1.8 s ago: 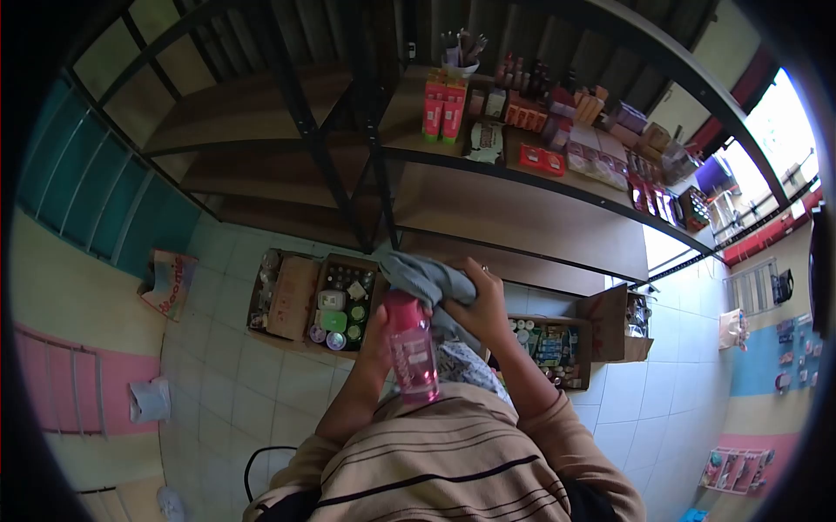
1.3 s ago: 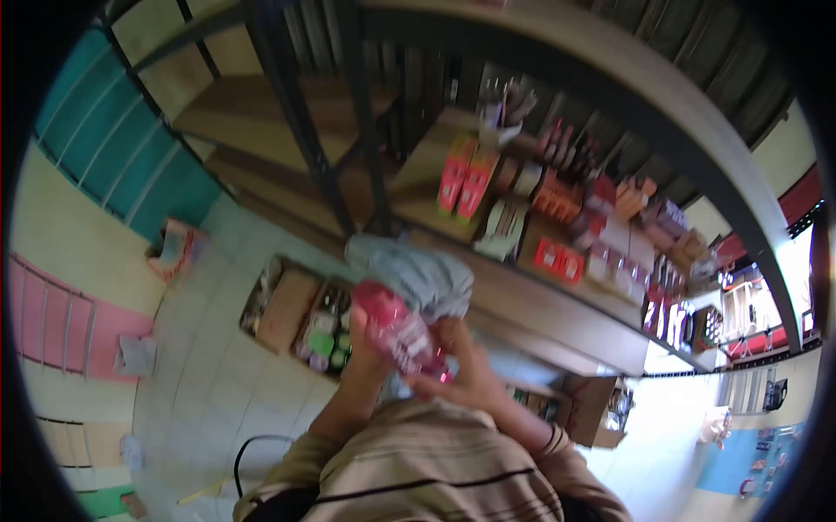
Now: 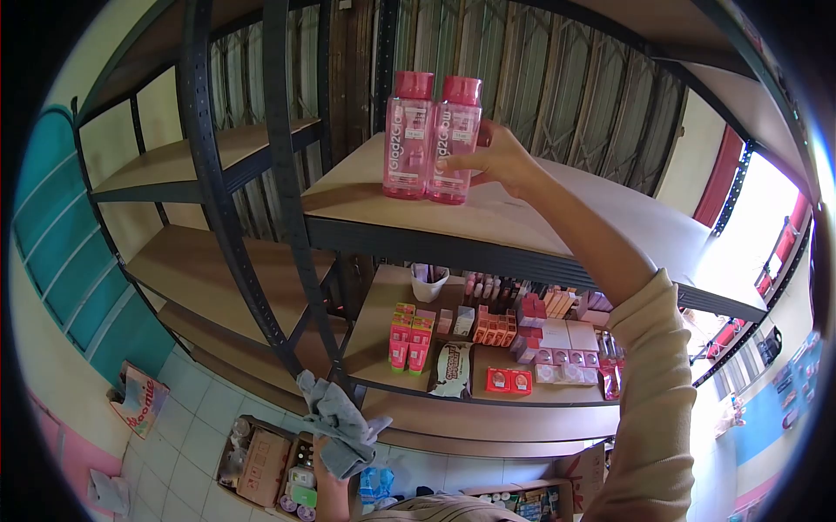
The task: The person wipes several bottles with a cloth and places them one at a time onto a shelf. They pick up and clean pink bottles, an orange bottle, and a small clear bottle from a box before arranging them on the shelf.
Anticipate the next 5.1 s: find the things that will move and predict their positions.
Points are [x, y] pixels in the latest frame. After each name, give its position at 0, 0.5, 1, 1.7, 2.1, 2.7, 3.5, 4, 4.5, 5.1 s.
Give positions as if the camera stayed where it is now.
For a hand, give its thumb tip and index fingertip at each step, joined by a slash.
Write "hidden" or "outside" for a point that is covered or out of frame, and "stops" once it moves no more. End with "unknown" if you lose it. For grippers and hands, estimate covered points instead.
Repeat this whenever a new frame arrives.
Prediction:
grey cloth: [340, 423] [337, 423] [397, 436] outside outside outside outside outside hidden outside
left hand: [313, 415]/[347, 404] [310, 414]/[343, 403] [380, 448]/[383, 428] outside outside outside outside outside outside outside
right hand: [446, 167]/[458, 129] [445, 168]/[458, 130] [614, 237]/[621, 204] outside outside outside outside unknown

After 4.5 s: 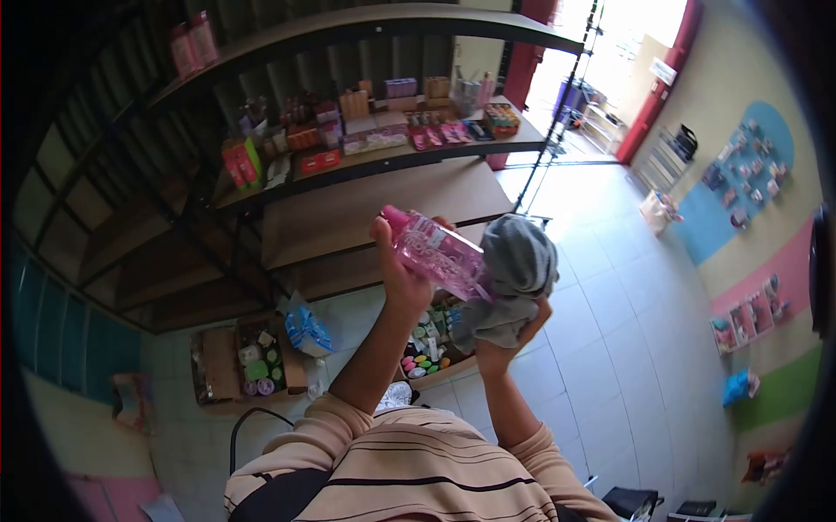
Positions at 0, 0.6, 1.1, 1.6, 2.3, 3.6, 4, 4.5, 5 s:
grey cloth: [512, 277] [291, 247] [224, 232] [253, 210] [219, 152] [179, 198] [178, 182] [172, 186] [177, 190]
tall pink Glad2Glow bottle: [436, 253] [338, 310] [186, 246] [187, 229] [221, 174] [238, 23] [229, 27] [224, 31] [220, 35]
left hand: [367, 225]/[422, 211] [355, 316]/[337, 256] [181, 251]/[189, 221] [175, 239]/[198, 206] [224, 182]/[231, 164] [170, 209]/[166, 204] [169, 193]/[167, 189] [164, 194]/[161, 194] [169, 199]/[166, 198]
right hand: [471, 316]/[529, 295] [321, 273]/[284, 237] [231, 256]/[231, 231] [255, 226]/[258, 204] [229, 173]/[226, 154] [230, 14]/[244, 6] [226, 7]/[233, 10] [212, 19]/[209, 32] [216, 24]/[212, 36]

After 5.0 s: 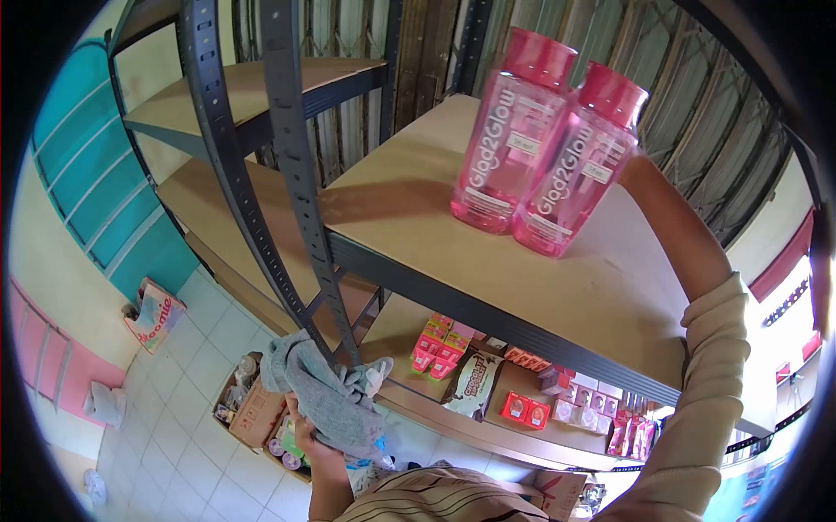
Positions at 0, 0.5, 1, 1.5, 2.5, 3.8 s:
grey cloth: [327, 394] [309, 378] [322, 366] [325, 372] hidden outside
tall pink Glad2Glow bottle: [560, 128] [537, 117] hidden hidden [540, 73] hidden
left hand: [308, 420]/[301, 382] [299, 401]/[299, 382] [307, 387]/[310, 368] [308, 393]/[305, 360] unknown
right hand: [579, 105]/[550, 115] [593, 103]/[570, 110] [623, 125]/[605, 129] [613, 131]/[594, 128] [567, 160]/[531, 121] outside

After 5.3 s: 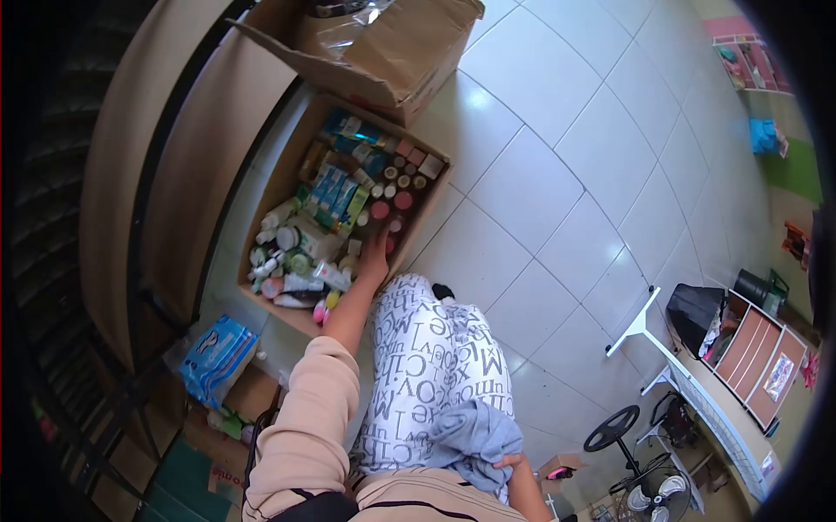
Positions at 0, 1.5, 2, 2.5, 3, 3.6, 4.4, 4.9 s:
grey cloth: [473, 441] hidden hidden hidden hidden outside hidden hidden
tall pink Glad2Glow bottle: [388, 243] hidden hidden hidden hidden outside hidden hidden

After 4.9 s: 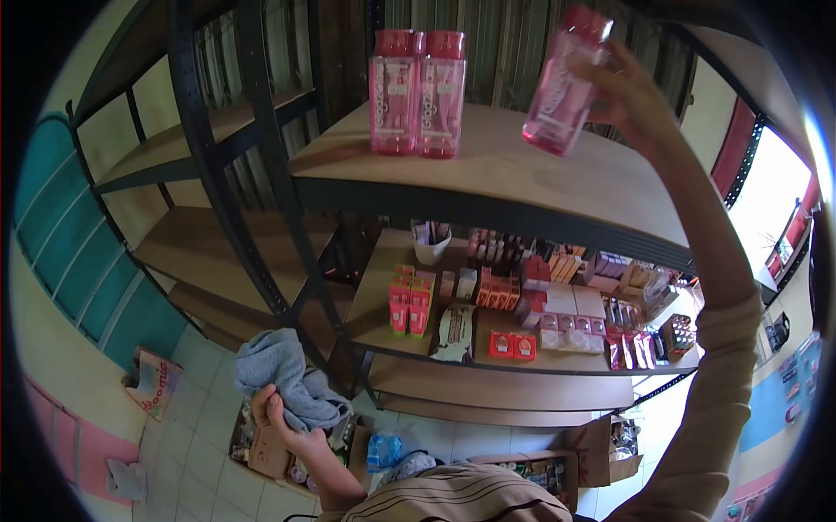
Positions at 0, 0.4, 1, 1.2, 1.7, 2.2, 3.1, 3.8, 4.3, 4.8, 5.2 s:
grey cloth: [287, 378] [283, 363] [290, 364] [293, 359] [326, 296] [353, 237] [343, 236] [344, 229] [343, 231] [344, 232] [343, 243]
tall pink Glad2Glow bottle: [567, 82] [492, 97] [483, 95] [488, 92] [486, 99] [486, 99] [486, 99] [481, 93] [469, 90] hidden hidden
left hand: [270, 399]/[267, 386] [266, 379]/[264, 369] [266, 375]/[265, 364] [270, 371]/[262, 355] [326, 284]/[310, 240] [371, 202]/[354, 143] [371, 160]/[376, 128] [366, 157]/[372, 133] [367, 158]/[371, 133] [363, 162]/[373, 129] [347, 186]/[361, 148]
right hand: [572, 64]/[573, 41] [496, 83]/[512, 63] [501, 66]/[497, 69] [505, 66]/[506, 67] [465, 53]/[475, 3] [427, 60]/[439, 36] [428, 57]/[441, 30] [496, 85]/[499, 62] [471, 82]/[473, 59] [469, 73]/[470, 57] [489, 70]/[488, 56]

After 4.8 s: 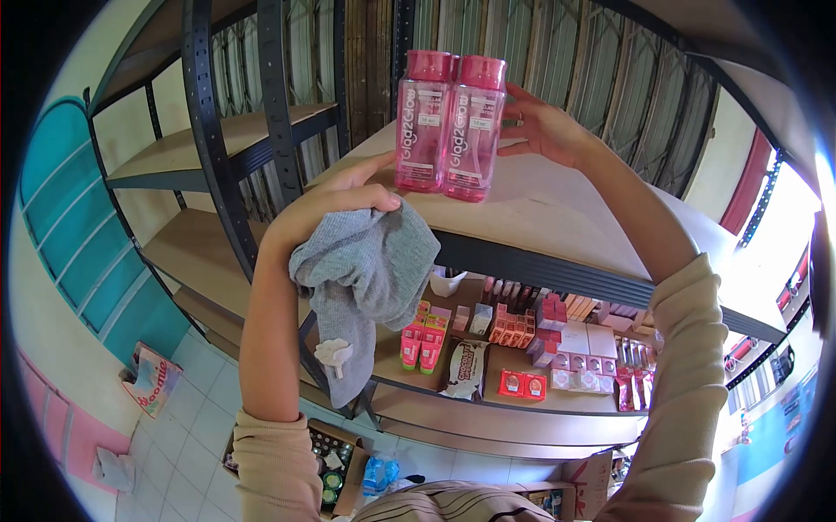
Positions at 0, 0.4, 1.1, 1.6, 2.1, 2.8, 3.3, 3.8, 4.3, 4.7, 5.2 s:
grey cloth: [363, 277] [362, 292] [504, 485] outside outside outside outside outside outside outside outside
left hand: [390, 203]/[400, 162] [372, 233]/[387, 184] [495, 468]/[491, 456] outside outside outside outside outside outside outside outside
right hand: [506, 106]/[506, 86] [527, 104]/[524, 87] [507, 502]/[522, 471] outside outside outside outside outside outside outside outside

